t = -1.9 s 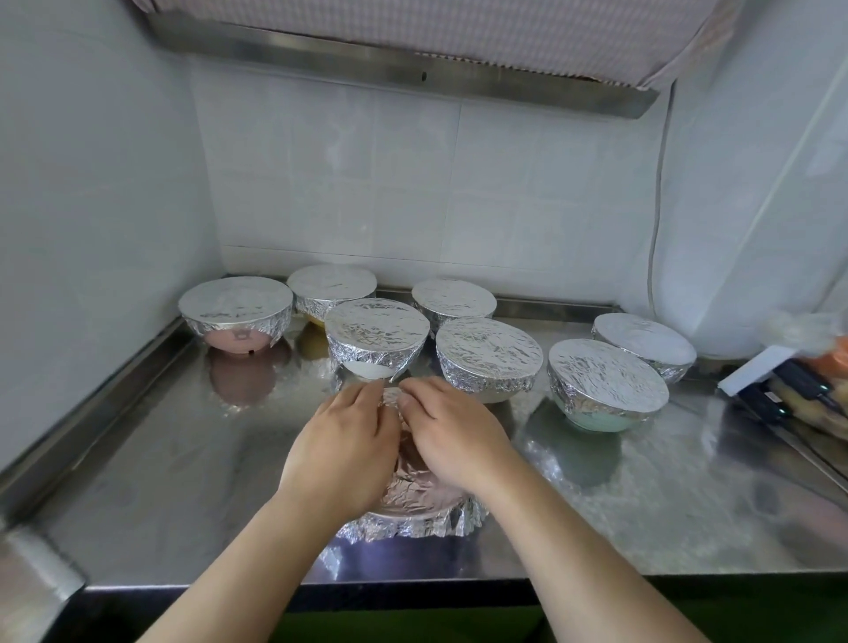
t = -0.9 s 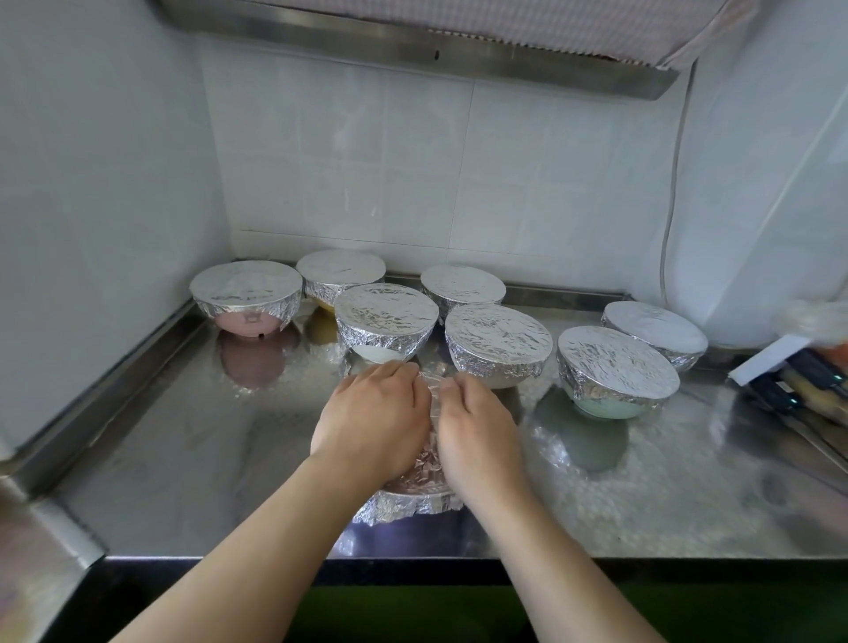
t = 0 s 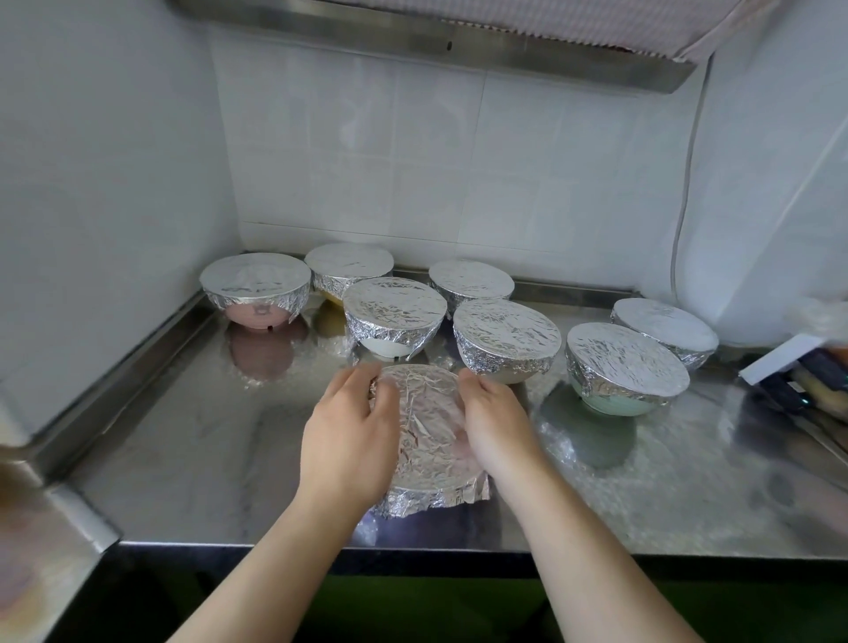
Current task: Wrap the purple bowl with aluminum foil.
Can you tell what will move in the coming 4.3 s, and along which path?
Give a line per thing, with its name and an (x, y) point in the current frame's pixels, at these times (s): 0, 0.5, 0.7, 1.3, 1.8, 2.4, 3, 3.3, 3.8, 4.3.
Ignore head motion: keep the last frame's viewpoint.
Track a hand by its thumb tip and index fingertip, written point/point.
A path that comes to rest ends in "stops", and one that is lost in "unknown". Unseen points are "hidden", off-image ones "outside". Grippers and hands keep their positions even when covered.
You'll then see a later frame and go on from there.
purple bowl covered with aluminum foil: (425, 439) (426, 437) (424, 436) (405, 426) (415, 427) (423, 428) stops
left hand: (380, 383)/(382, 400) (358, 376)/(384, 366) (377, 371)/(380, 358) (428, 426)/(365, 365) (412, 420)/(351, 374) (374, 403)/(355, 370) (368, 385)/(361, 361) (381, 382)/(361, 363) (371, 378)/(357, 342) (375, 370)/(363, 346)
right hand: (464, 368)/(454, 404) (483, 388)/(470, 366) (470, 371)/(472, 356) (431, 382)/(464, 350) (434, 406)/(490, 352) (481, 391)/(457, 390) (483, 397)/(453, 395) (476, 349)/(461, 335) (469, 354)/(463, 373) (447, 348)/(430, 347)

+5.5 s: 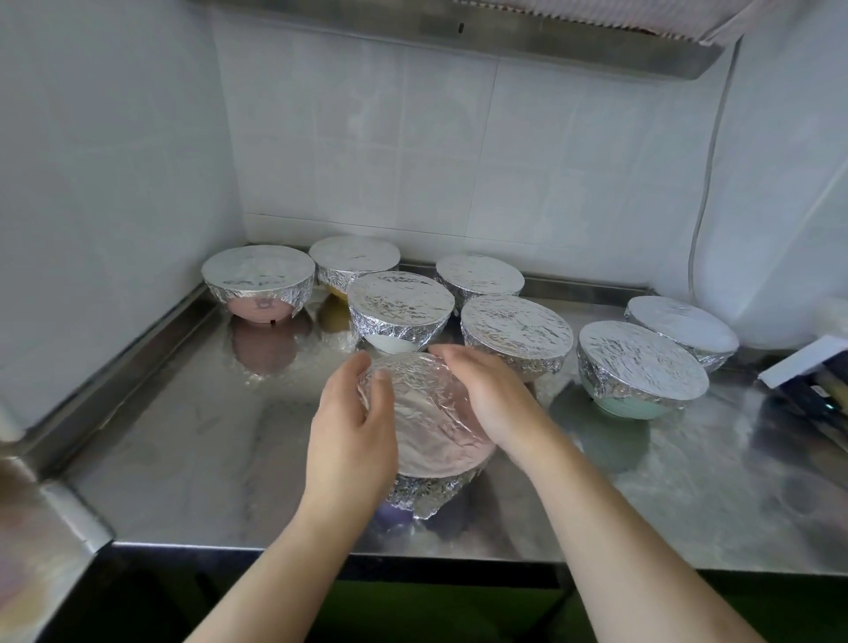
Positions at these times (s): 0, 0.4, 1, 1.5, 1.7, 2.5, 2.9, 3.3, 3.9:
purple bowl covered with aluminum foil: (428, 427) (425, 427) (432, 423) (435, 424) (437, 422) (439, 424) (444, 424) (440, 426) (448, 428)
left hand: (379, 370)/(369, 348) (355, 364)/(348, 342) (359, 370)/(361, 353) (354, 371)/(362, 355) (382, 383)/(368, 360) (375, 372)/(379, 354) (379, 374)/(382, 356) (372, 363)/(397, 355) (385, 374)/(404, 387)
right hand: (442, 346)/(428, 343) (472, 339)/(457, 360) (480, 354)/(468, 357) (504, 369)/(478, 374) (483, 346)/(464, 340) (485, 369)/(469, 362) (493, 352)/(466, 348) (494, 365)/(476, 351) (502, 364)/(488, 354)

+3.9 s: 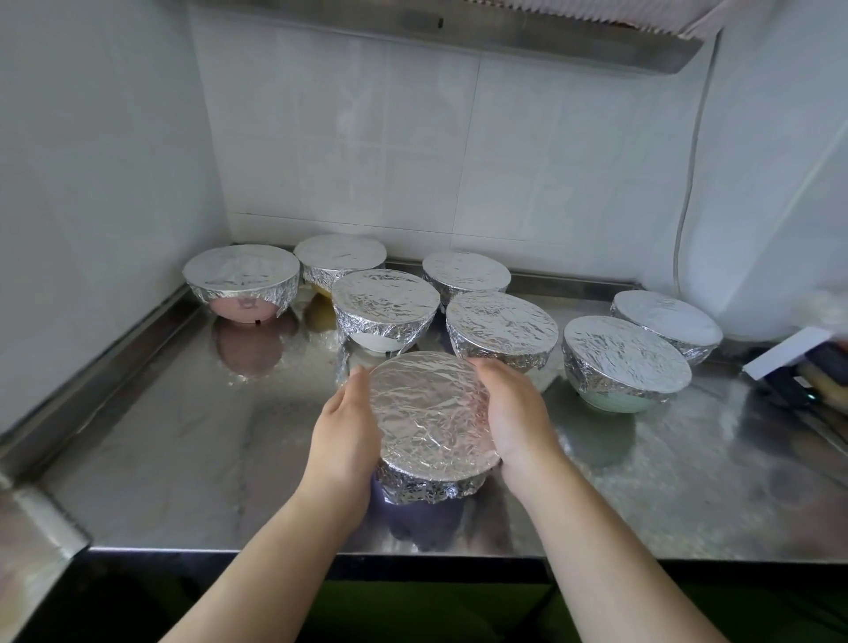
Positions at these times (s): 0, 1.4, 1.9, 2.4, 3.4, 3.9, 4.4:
purple bowl covered with aluminum foil: (431, 426) (432, 431) (421, 435) (417, 427) (410, 421) stops
left hand: (366, 372)/(386, 385) (357, 374)/(361, 368) (371, 383)/(347, 367) (369, 378)/(345, 358) (342, 398)/(350, 371) (337, 384)/(332, 364) (336, 381)/(330, 362)
right hand: (485, 360)/(471, 351) (464, 337)/(453, 349) (462, 367)/(450, 393) (458, 363)/(441, 380) (482, 379)/(455, 374) (461, 354)/(444, 344) (467, 349)/(449, 343)

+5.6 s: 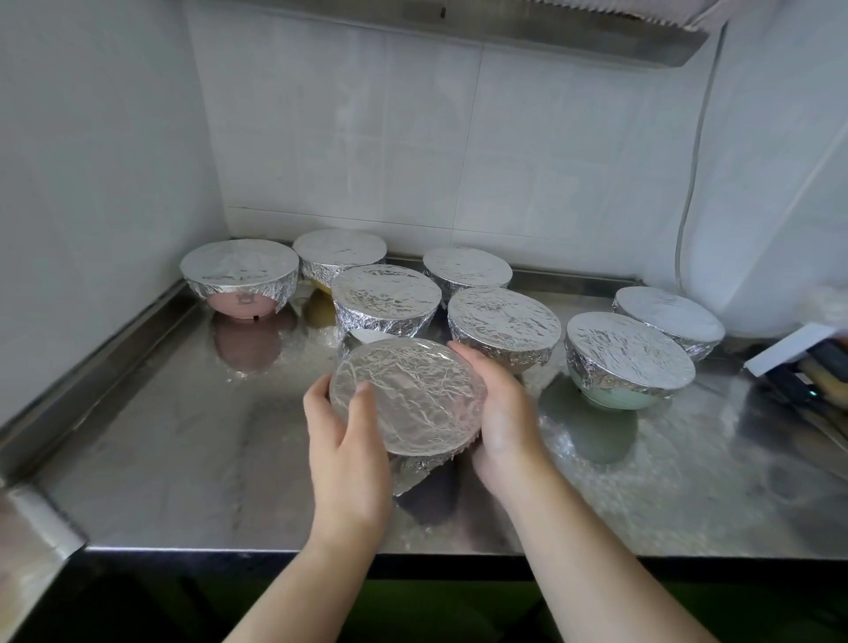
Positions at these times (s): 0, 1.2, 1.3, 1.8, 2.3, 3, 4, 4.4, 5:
left hand: (356, 379)/(341, 364) (332, 374)/(337, 354) (353, 378)/(334, 356) (353, 377)/(331, 358) (345, 360)/(347, 355) (372, 377)/(350, 360) (333, 380)/(340, 355) (312, 376)/(334, 353) (329, 385)/(343, 358)
right hand: (462, 353)/(448, 342) (470, 358)/(453, 351) (466, 363)/(443, 356) (470, 369)/(449, 364) (491, 363)/(469, 357) (479, 355)/(459, 348) (472, 356)/(458, 353) (484, 356)/(460, 366) (456, 362)/(444, 353)

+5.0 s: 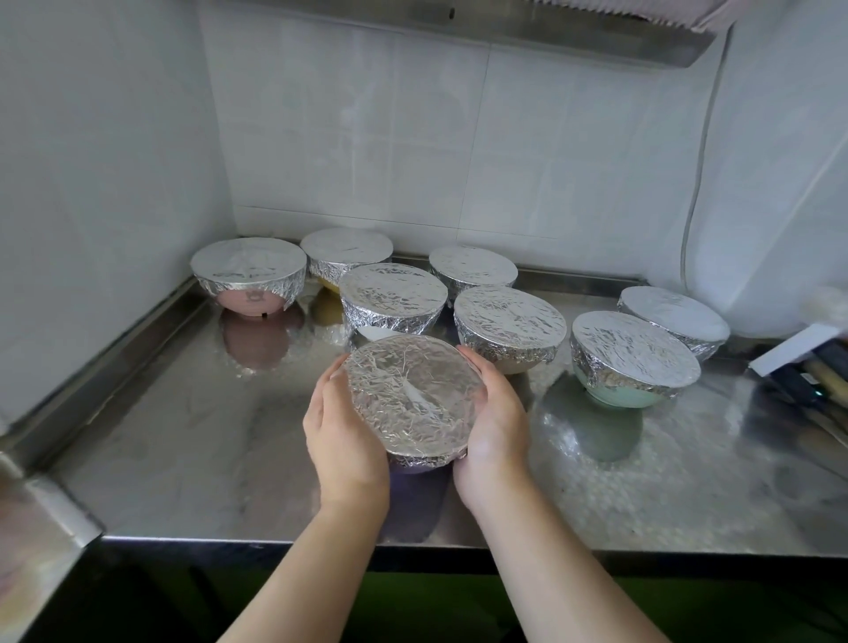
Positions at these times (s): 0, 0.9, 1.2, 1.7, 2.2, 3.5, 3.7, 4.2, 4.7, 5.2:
left hand: (339, 380)/(352, 354) (419, 397)/(382, 350) (430, 408)/(382, 361) (410, 446)/(409, 386) (398, 445)/(407, 385) (402, 446)/(413, 424) (398, 437)/(407, 424) (399, 439)/(403, 432) (392, 440)/(397, 430) (367, 430)/(374, 428)
right hand: (463, 358)/(451, 350) (410, 344)/(396, 332) (407, 345)/(402, 350) (424, 448)/(420, 398) (428, 452)/(428, 381) (449, 430)/(447, 433) (446, 432)/(446, 435) (434, 427)/(430, 435) stops

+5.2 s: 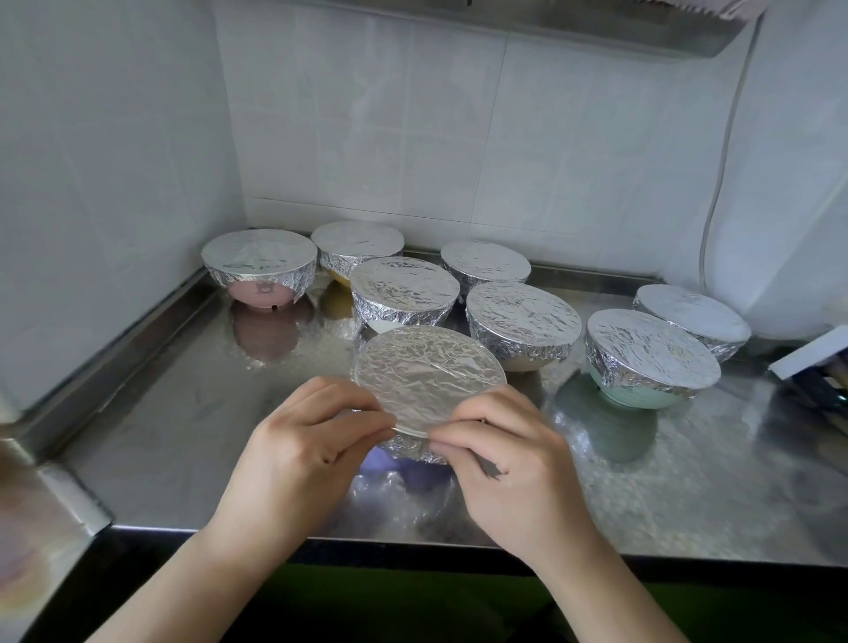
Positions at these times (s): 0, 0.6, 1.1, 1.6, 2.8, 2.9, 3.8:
left hand: (378, 425)/(385, 424) (389, 429)/(396, 424) (400, 433)/(404, 425) (408, 433)/(405, 427) (402, 425)/(404, 419) (419, 432)/(418, 426) (422, 425)/(417, 428)

